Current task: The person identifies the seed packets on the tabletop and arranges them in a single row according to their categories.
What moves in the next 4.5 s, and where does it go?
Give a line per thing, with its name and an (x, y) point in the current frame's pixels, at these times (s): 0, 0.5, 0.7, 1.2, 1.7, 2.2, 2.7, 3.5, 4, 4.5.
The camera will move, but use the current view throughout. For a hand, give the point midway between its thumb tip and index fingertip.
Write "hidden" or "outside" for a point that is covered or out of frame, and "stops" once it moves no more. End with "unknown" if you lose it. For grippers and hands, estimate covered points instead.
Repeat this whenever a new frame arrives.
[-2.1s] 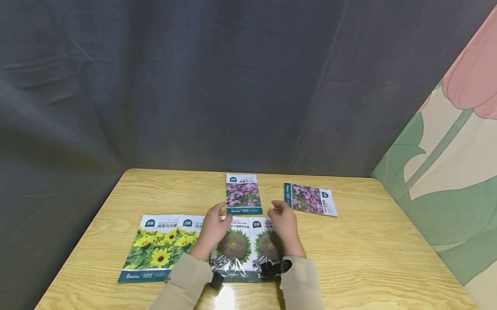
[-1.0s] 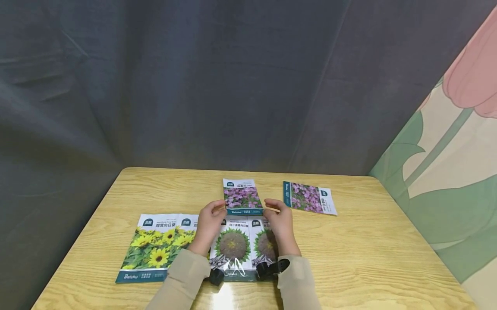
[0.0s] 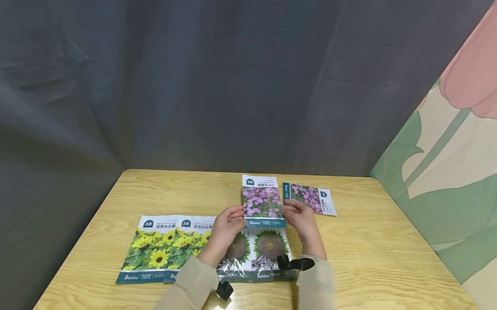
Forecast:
pink flower seed packet: (262, 201) (281, 215) (287, 220) (298, 231) (303, 240) (303, 243) (304, 245) stops
left hand: (250, 214) (267, 227) (273, 232) (288, 250) (296, 260) (297, 265) (297, 267) (299, 281) (300, 271) (288, 244)
right hand: (290, 206) (307, 210) (313, 212) (322, 216) (325, 225) (324, 228) unknown

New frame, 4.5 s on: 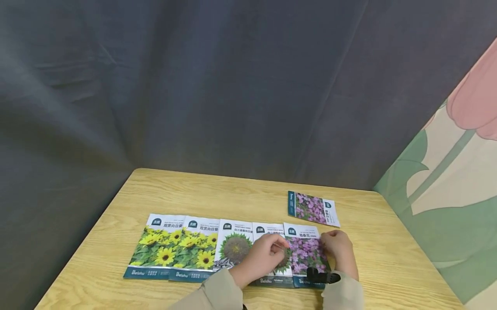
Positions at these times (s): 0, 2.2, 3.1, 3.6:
pink flower seed packet: (313, 208) (306, 206) (305, 215) (323, 230)
left hand: (292, 250) (290, 208) (282, 201) (307, 230)
right hand: (331, 238) (336, 218) (334, 209) (339, 209)

